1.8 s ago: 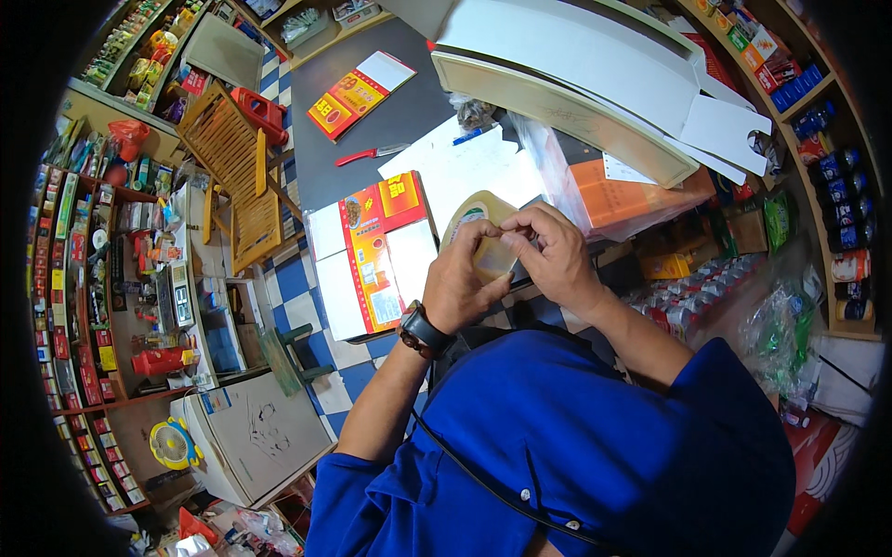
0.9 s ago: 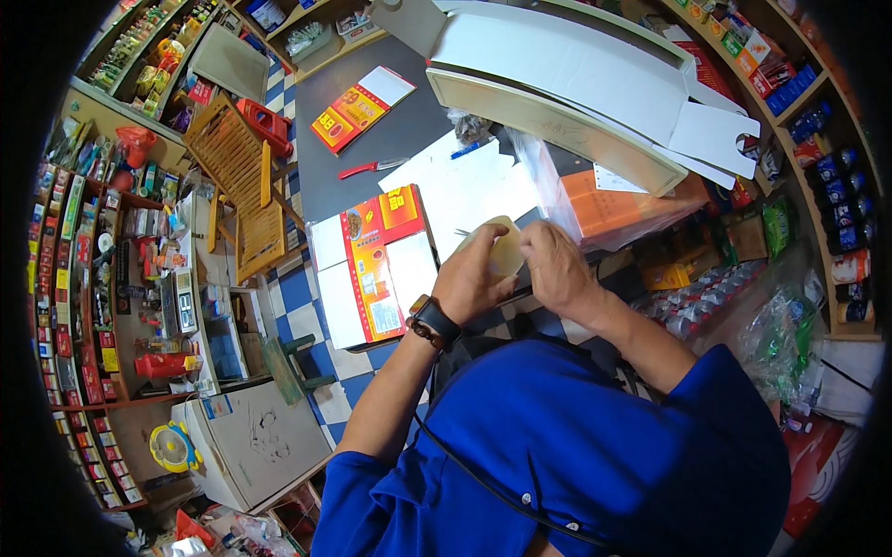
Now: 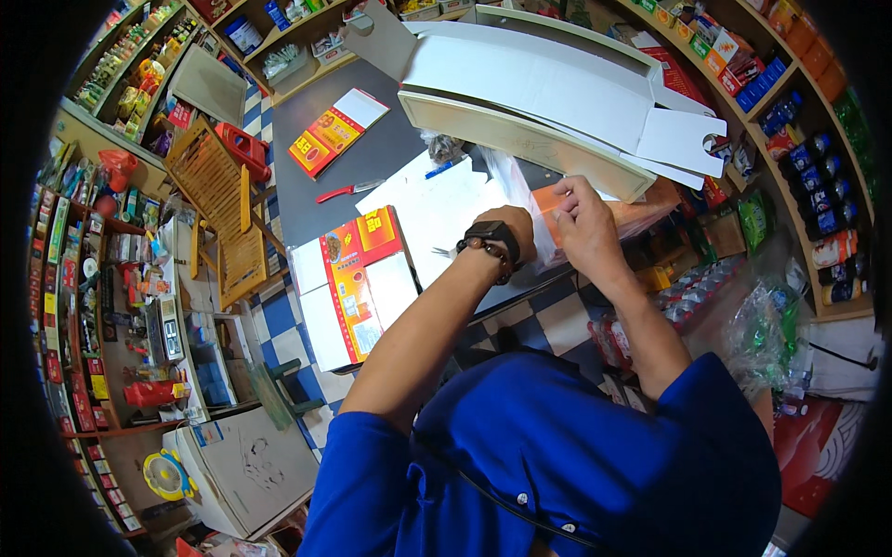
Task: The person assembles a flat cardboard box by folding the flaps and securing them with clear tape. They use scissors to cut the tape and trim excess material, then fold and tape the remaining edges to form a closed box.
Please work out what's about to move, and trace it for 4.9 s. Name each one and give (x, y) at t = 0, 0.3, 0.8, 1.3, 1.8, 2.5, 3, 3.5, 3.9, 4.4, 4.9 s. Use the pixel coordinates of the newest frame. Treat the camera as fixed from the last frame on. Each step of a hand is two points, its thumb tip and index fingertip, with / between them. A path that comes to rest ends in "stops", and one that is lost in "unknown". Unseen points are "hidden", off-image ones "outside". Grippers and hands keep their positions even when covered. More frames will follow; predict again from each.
large flattened red, yellow and white cardboard box: (353, 285) (353, 285) (353, 285) (353, 285) (367, 285) (372, 296) (303, 295) (317, 298) (324, 316) (349, 307) (353, 299)
left hand: (528, 254)/(513, 237) (534, 258)/(518, 243) (545, 253)/(527, 235) (391, 281)/(370, 263) (336, 354)/(335, 354) (331, 367)/(332, 363) (253, 379)/(243, 368) (244, 367)/(232, 355) (248, 383)/(240, 372) (233, 383)/(220, 364) (255, 385)/(221, 370)
right hand: (559, 211)/(558, 192) (567, 204)/(564, 190) (567, 212)/(574, 202) (564, 231)/(561, 219) (403, 351)/(381, 328) (311, 242)/(330, 235) (297, 206)/(295, 198) (343, 184)/(343, 183) (362, 197)/(367, 200) (374, 202)/(383, 204) (372, 191)/(381, 196)

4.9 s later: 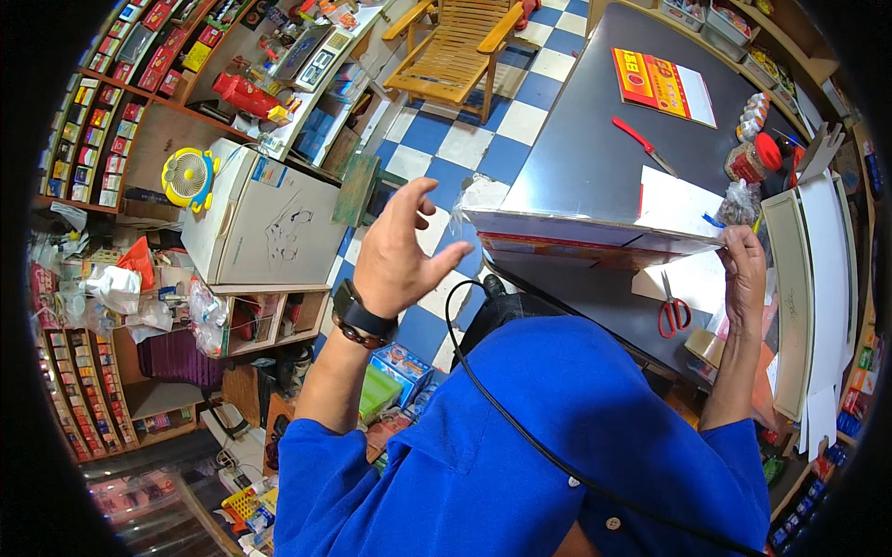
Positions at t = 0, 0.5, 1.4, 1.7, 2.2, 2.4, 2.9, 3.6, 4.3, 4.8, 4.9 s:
large flattened red, yellow and white cardboard box: (585, 240) (583, 241) (580, 251) (577, 243) (574, 253) (576, 251) (577, 250) (602, 263) (608, 285) (716, 244) (711, 234)
left hand: (460, 241)/(437, 187) (423, 211)/(436, 205) (415, 225)/(418, 233) (384, 223)/(399, 215) (427, 207)/(432, 213) (430, 212)/(428, 223) (431, 217)/(423, 214) (612, 269)/(618, 259) (642, 286)/(631, 276) (695, 214)/(700, 199) (693, 218)/(716, 186)
right hand: (731, 230)/(727, 237) (731, 232)/(726, 237) (732, 235)/(726, 241) (724, 238)/(718, 246) (726, 243)/(720, 251) (725, 244)/(722, 254) (713, 248)/(717, 260) (703, 261)/(703, 270) (683, 261)/(681, 271) (745, 241)/(739, 217) (725, 231)/(728, 221)

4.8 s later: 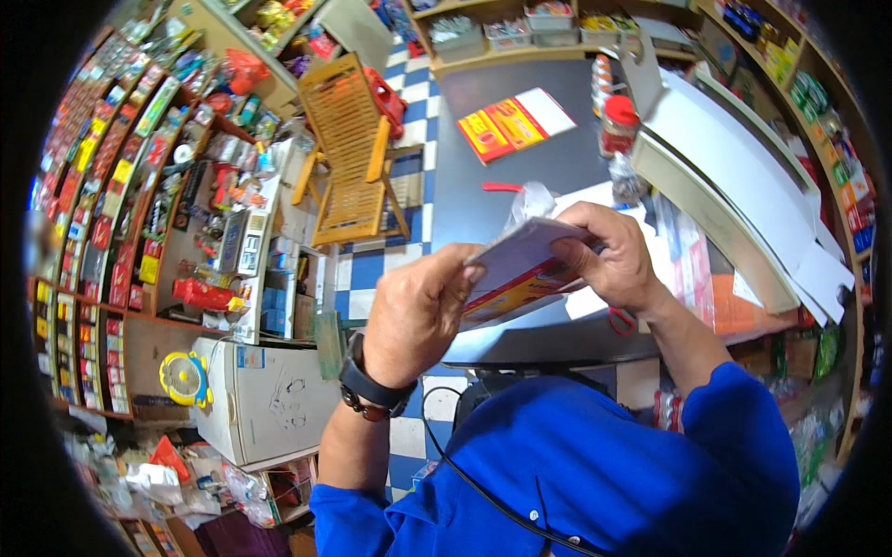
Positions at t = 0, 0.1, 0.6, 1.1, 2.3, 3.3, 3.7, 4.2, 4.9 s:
large flattened red, yellow and white cardboard box: (519, 272) (496, 273) (400, 367) (359, 458) (417, 478) (333, 367) (454, 319) (467, 302) (466, 298)
red-handled scissors: (620, 319) (620, 319) (620, 319) (620, 319) (620, 319) (620, 319) (620, 319) (620, 319) (609, 302)
left hand: (479, 267)/(480, 251) (459, 279)/(462, 244) (375, 365)/(376, 343) (336, 425)/(327, 407) (396, 436)/(391, 421) (374, 441)/(393, 426) (478, 375)/(482, 372) (491, 367)/(493, 370) (491, 360)/(493, 364)
right hand: (558, 244)/(551, 225) (528, 252)/(531, 241) (420, 359)/(407, 332) (337, 436)/(332, 416) (412, 453)/(410, 455) (414, 424)/(384, 435) (525, 370)/(504, 359) (551, 373)/(539, 360) (614, 312)/(616, 302)

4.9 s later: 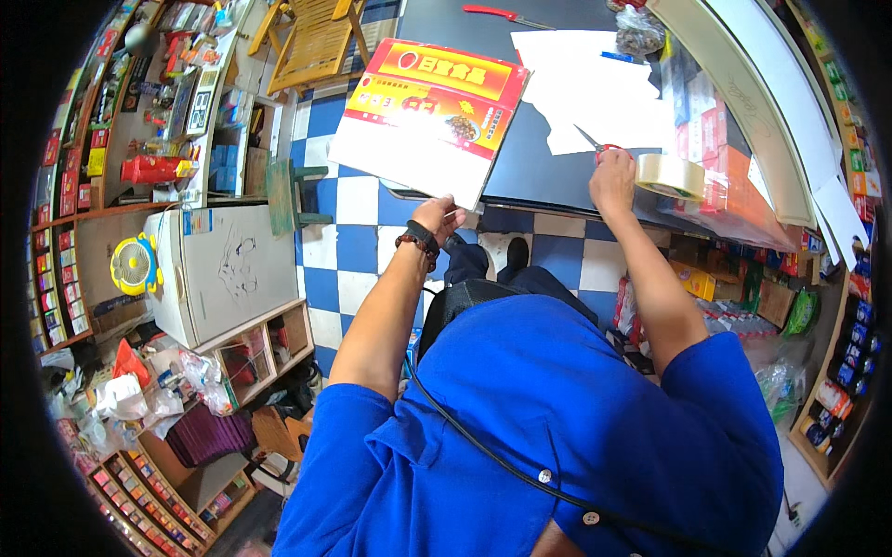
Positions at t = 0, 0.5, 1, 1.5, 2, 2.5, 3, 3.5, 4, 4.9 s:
large flattened red, yellow and white cardboard box: (429, 121) (426, 106) (424, 80) (321, 72) (239, 56) (227, 75) (221, 79) (220, 78) (223, 78) (248, 67)
red-handled scissors: (599, 148) (599, 183) (578, 209) (566, 200) (549, 175) (545, 173) (541, 177) (549, 174) (560, 165) (588, 172)
left hand: (451, 196)/(453, 201) (470, 160)/(472, 163) (477, 147)/(476, 141) (459, 125)/(459, 113) (436, 92)/(430, 69) (441, 104)/(436, 78) (435, 111)/(430, 85) (435, 108)/(438, 87) (441, 104)/(445, 86) (460, 118)/(454, 85)
right hand: (603, 164)/(605, 154) (601, 178)/(602, 163) (590, 238)/(583, 185) (567, 227)/(567, 186) (557, 137)/(520, 163) (540, 125)/(520, 160) (538, 125)/(521, 160) (543, 122)/(527, 161) (549, 115)/(544, 152) (570, 122)/(569, 163)

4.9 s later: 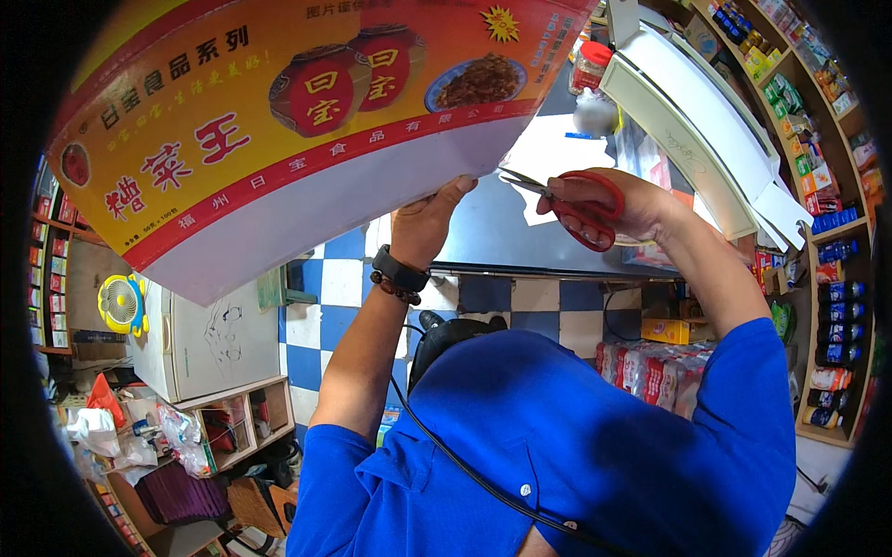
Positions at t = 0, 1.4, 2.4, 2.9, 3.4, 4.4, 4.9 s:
large flattened red, yellow and white cardboard box: (307, 123) (326, 98) (362, 110) (385, 107) (420, 95) (471, 129) (468, 147)
red-handled scissors: (564, 202) (576, 219) (562, 161) (468, 119) (491, 107) (536, 95) (522, 101)
left hand: (468, 185)/(462, 160) (450, 170)/(445, 157) (328, 162)/(321, 144) (352, 159)/(343, 133) (373, 145)/(371, 122) (431, 137)/(429, 116) (418, 153)/(418, 129)
right hand: (549, 178)/(548, 212) (558, 217)/(552, 195) (536, 147)/(540, 125) (445, 151)/(453, 86) (471, 145)/(465, 80) (527, 109)/(522, 53) (504, 127)/(511, 69)

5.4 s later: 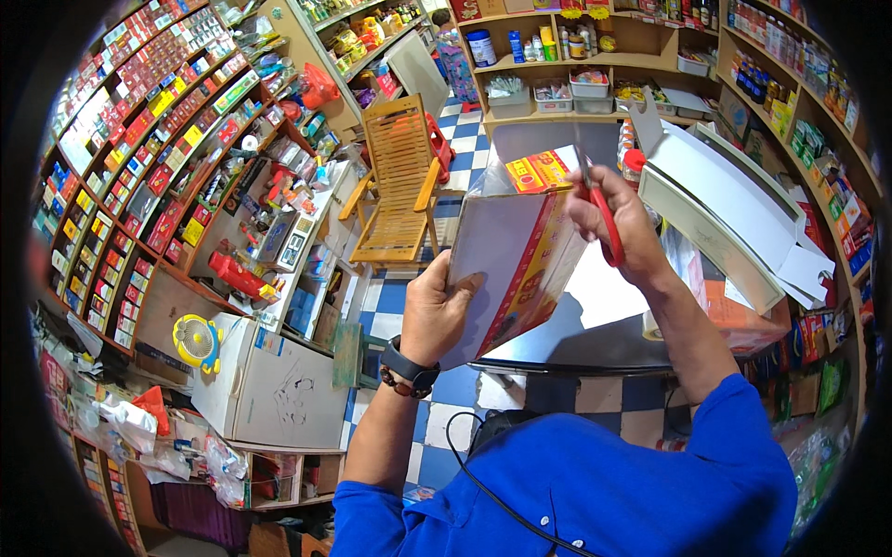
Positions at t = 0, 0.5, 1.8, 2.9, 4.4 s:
large flattened red, yellow and white cardboard box: (519, 265) (502, 259) (430, 223) (480, 233) (505, 269)
red-handled scissors: (596, 202) (554, 183) (590, 235) (528, 250) (559, 231)
left hand: (475, 279)/(473, 263) (472, 276)/(472, 259) (448, 263)/(466, 235) (444, 265)/(447, 234) (474, 271)/(473, 250)
right hand: (558, 212)/(556, 183) (520, 199)/(521, 161) (554, 255)/(559, 212) (512, 276)/(522, 233) (544, 248)/(543, 206)

